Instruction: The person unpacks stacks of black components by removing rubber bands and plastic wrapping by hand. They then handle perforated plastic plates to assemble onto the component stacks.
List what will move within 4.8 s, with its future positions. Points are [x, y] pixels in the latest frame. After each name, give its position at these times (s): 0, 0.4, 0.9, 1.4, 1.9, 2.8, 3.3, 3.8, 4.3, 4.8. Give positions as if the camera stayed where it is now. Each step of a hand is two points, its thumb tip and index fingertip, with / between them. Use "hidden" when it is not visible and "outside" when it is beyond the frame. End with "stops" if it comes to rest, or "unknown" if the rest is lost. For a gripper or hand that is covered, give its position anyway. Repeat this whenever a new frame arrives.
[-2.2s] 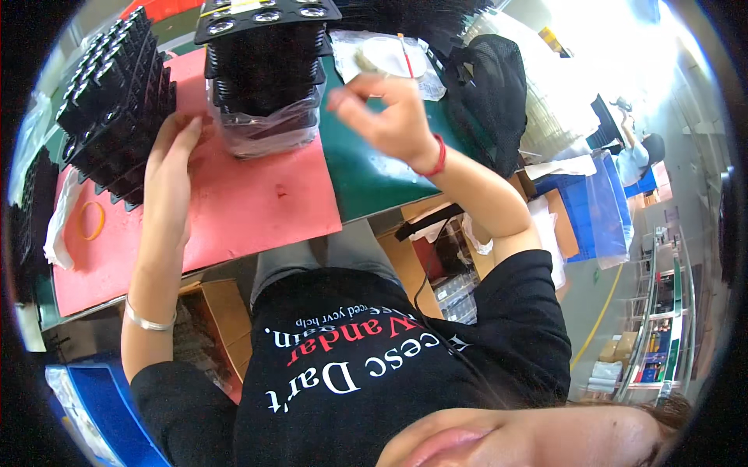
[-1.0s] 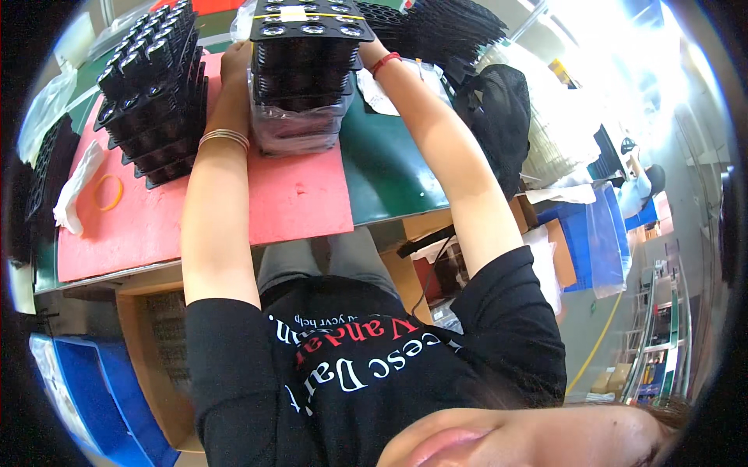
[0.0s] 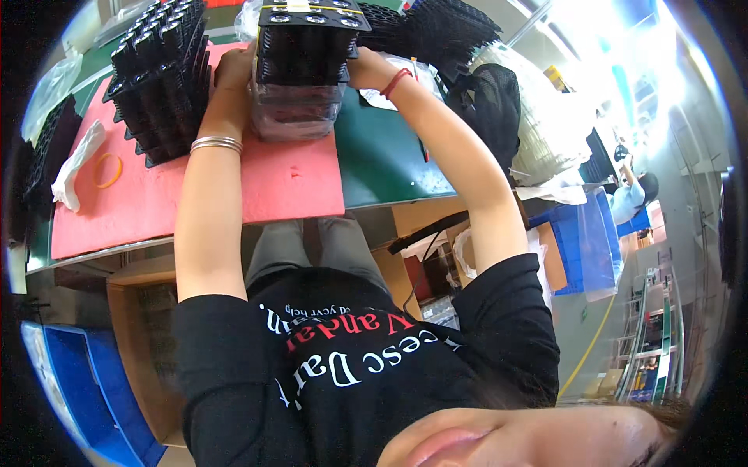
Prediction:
stack of black lens trays: [304, 56] [304, 56] [304, 56] [304, 56] [304, 56] [302, 68] [304, 65] [298, 62] [295, 84] [287, 125]
clear plastic wrap: [297, 112] [287, 110] [295, 122] [295, 122] [295, 122] [295, 122] [314, 127] [306, 119] [299, 136] [322, 192]
yellow rubber band: [318, 8] [318, 8] [283, 7] [289, 37] [309, 150] [285, 167] [321, 136] hidden hidden hidden
left hand: [257, 44]/[247, 54] [246, 63]/[240, 69] [243, 26]/[253, 24] [255, 65]/[262, 70] [287, 187]/[286, 184] [345, 244]/[330, 220] [305, 194]/[291, 152] [301, 225]/[301, 151] [298, 216]/[302, 182] [309, 221]/[309, 219]
right hand: [334, 73]/[337, 71] [335, 84]/[340, 83] outside outside [252, 1]/outside outside outside [321, 213]/[322, 143] [323, 224]/[314, 165] [329, 223]/[335, 213]

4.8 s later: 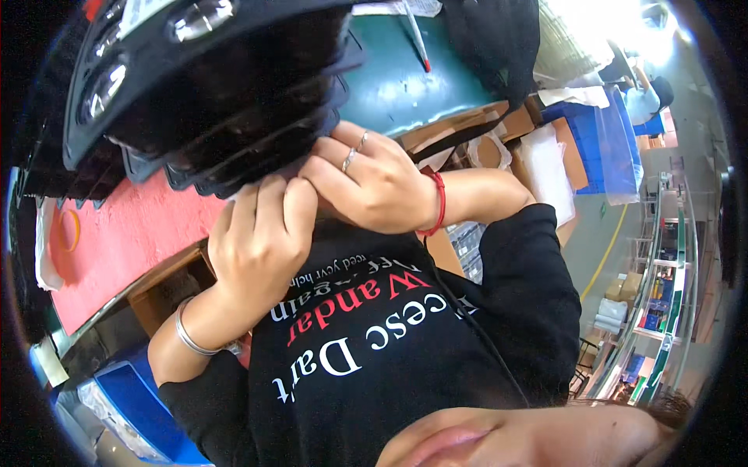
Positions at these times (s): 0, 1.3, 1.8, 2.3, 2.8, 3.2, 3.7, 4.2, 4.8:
stack of black lens trays: [216, 88] [217, 114] [219, 125] [221, 122] [236, 137] [233, 124] [233, 121] [233, 117] [227, 126]
clear plastic wrap: [286, 173] [325, 196] [332, 198] [337, 206] [352, 210] [358, 187] [354, 189] [364, 145] [365, 180]
yellow rubber band: hidden [306, 196] [319, 207] hidden hidden hidden hidden hidden [353, 169]
left hand: [289, 195]/[288, 195] [280, 212]/[291, 186] [292, 205]/[301, 197] [293, 199]/[302, 190] [307, 205]/[318, 195] [313, 211]/[320, 196] [316, 210]/[325, 205] [321, 205]/[328, 191] [322, 214]/[333, 201]
right hand: [315, 190]/[319, 176] [335, 194]/[326, 177] [338, 201]/[331, 188] [332, 202]/[339, 191] [342, 197]/[351, 193] [356, 203]/[345, 193] [351, 190]/[349, 186] [350, 184]/[346, 180] [353, 191]/[353, 189]

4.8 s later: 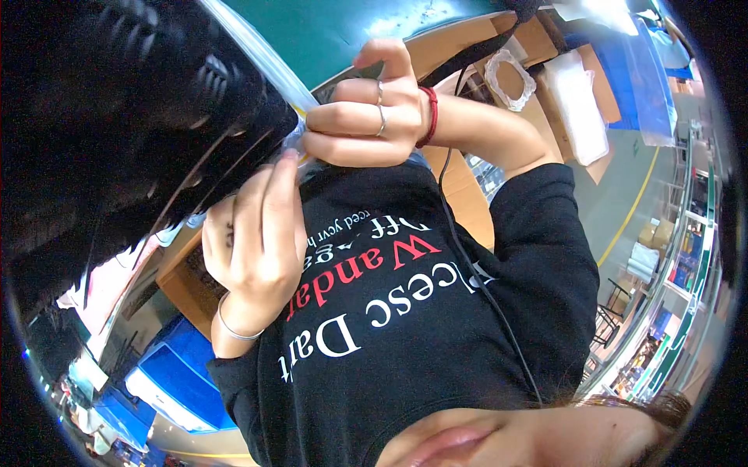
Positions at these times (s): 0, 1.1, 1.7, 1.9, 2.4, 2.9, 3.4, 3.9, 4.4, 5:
stack of black lens trays: [140, 123] [135, 128] [147, 125] [149, 122] [156, 126] [180, 110] [198, 94] [208, 79] [239, 44] [243, 43]
clear plastic wrap: [294, 131] [284, 93] [269, 181] [253, 190] [252, 185] [198, 209] [161, 195] [151, 180] [170, 178] [169, 160]
yellow rubber band: [302, 117] hidden [285, 152] [274, 160] [250, 180] [230, 198] [221, 201] [213, 204] [228, 195] [234, 188]
left hand: [280, 175]/[284, 159] [285, 166]/[280, 157] [285, 215]/[295, 210] [288, 231]/[292, 229] [238, 192]/[258, 194] [212, 208]/[229, 202] [168, 205]/[179, 209] [157, 194]/[170, 194] [233, 198]/[189, 197] [224, 197]/[194, 185]
right hand: [313, 141]/[309, 139] [317, 146]/[307, 139] [318, 132]/[310, 133] [304, 140]/[297, 136] [296, 120]/[311, 163] [305, 113]/[300, 146] [300, 112]/[298, 152] [302, 105]/[304, 150] [317, 101]/[318, 131] [317, 87]/[316, 125]

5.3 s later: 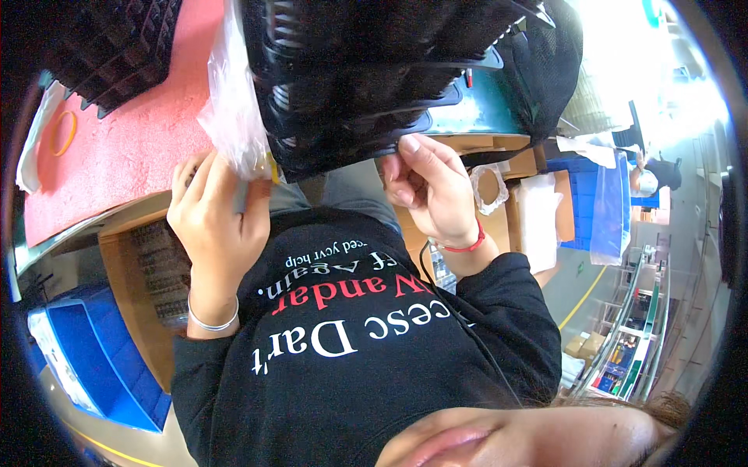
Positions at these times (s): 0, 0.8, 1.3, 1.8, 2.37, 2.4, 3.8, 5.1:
stack of black lens trays: [374, 70] [374, 70] [385, 70] [374, 62] [313, 67] [313, 66] [307, 46] [326, 57]
clear plastic wrap: [236, 114] [242, 126] [256, 134] [269, 169] [294, 197] [295, 196] [302, 177] [202, 115]
yellow rubber band: [275, 170] [289, 180] [315, 188] [310, 188] [298, 192] [299, 192] hidden hidden
left hand: [257, 179]/[246, 154] [281, 182]/[274, 173] [327, 182]/[308, 172] [331, 168]/[272, 140] [332, 185]/[324, 168] [331, 188]/[324, 171] [274, 223]/[321, 150] [186, 113]/[182, 73]
right hand: [409, 134]/[391, 167] [410, 134]/[392, 169] [408, 141]/[395, 168] [410, 140]/[395, 169] [404, 139]/[388, 174] [404, 142]/[387, 174] [403, 133]/[387, 170] [367, 152]/[349, 184]

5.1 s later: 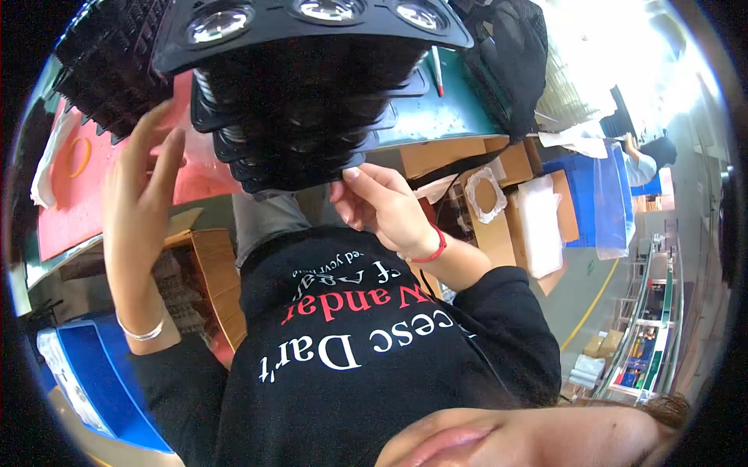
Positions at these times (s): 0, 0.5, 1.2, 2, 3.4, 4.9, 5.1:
stack of black lens trays: [304, 88] [303, 89] [243, 116] [248, 130] [283, 123] [261, 87] [277, 72]
left hand: [187, 145]/[181, 109] [276, 204]/[167, 131] [270, 216]/[208, 169] [251, 222]/[191, 167] [239, 217]/[216, 191] [189, 158]/[187, 153] [186, 147]/[189, 133]
right hand: [349, 169]/[335, 199] [477, 221]/[443, 220] [583, 387]/[619, 379] [573, 369]/[597, 368] [545, 371]/[552, 361] [313, 185]/[284, 206] [313, 186]/[287, 202]

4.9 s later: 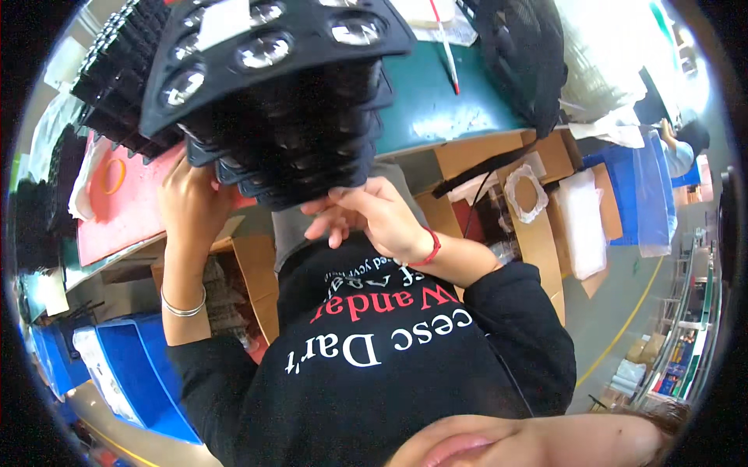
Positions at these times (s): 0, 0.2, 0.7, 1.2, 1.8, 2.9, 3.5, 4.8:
stack of black lens trays: [280, 99] [295, 85] [229, 69] [238, 77] [245, 69] [234, 69] [221, 73] [223, 69]
left hand: [221, 166]/[218, 162] [218, 157]/[219, 144] [202, 144]/[197, 119] [196, 163]/[181, 134] [323, 186]/[189, 172] [280, 201]/[174, 159] outside outside
right hand: [335, 187]/[309, 208] [335, 189]/[312, 204] [286, 185]/[260, 208] [321, 213]/[308, 242] [328, 75]/[341, 32] [346, 45]/[351, 38] [343, 38]/[358, 35] outside

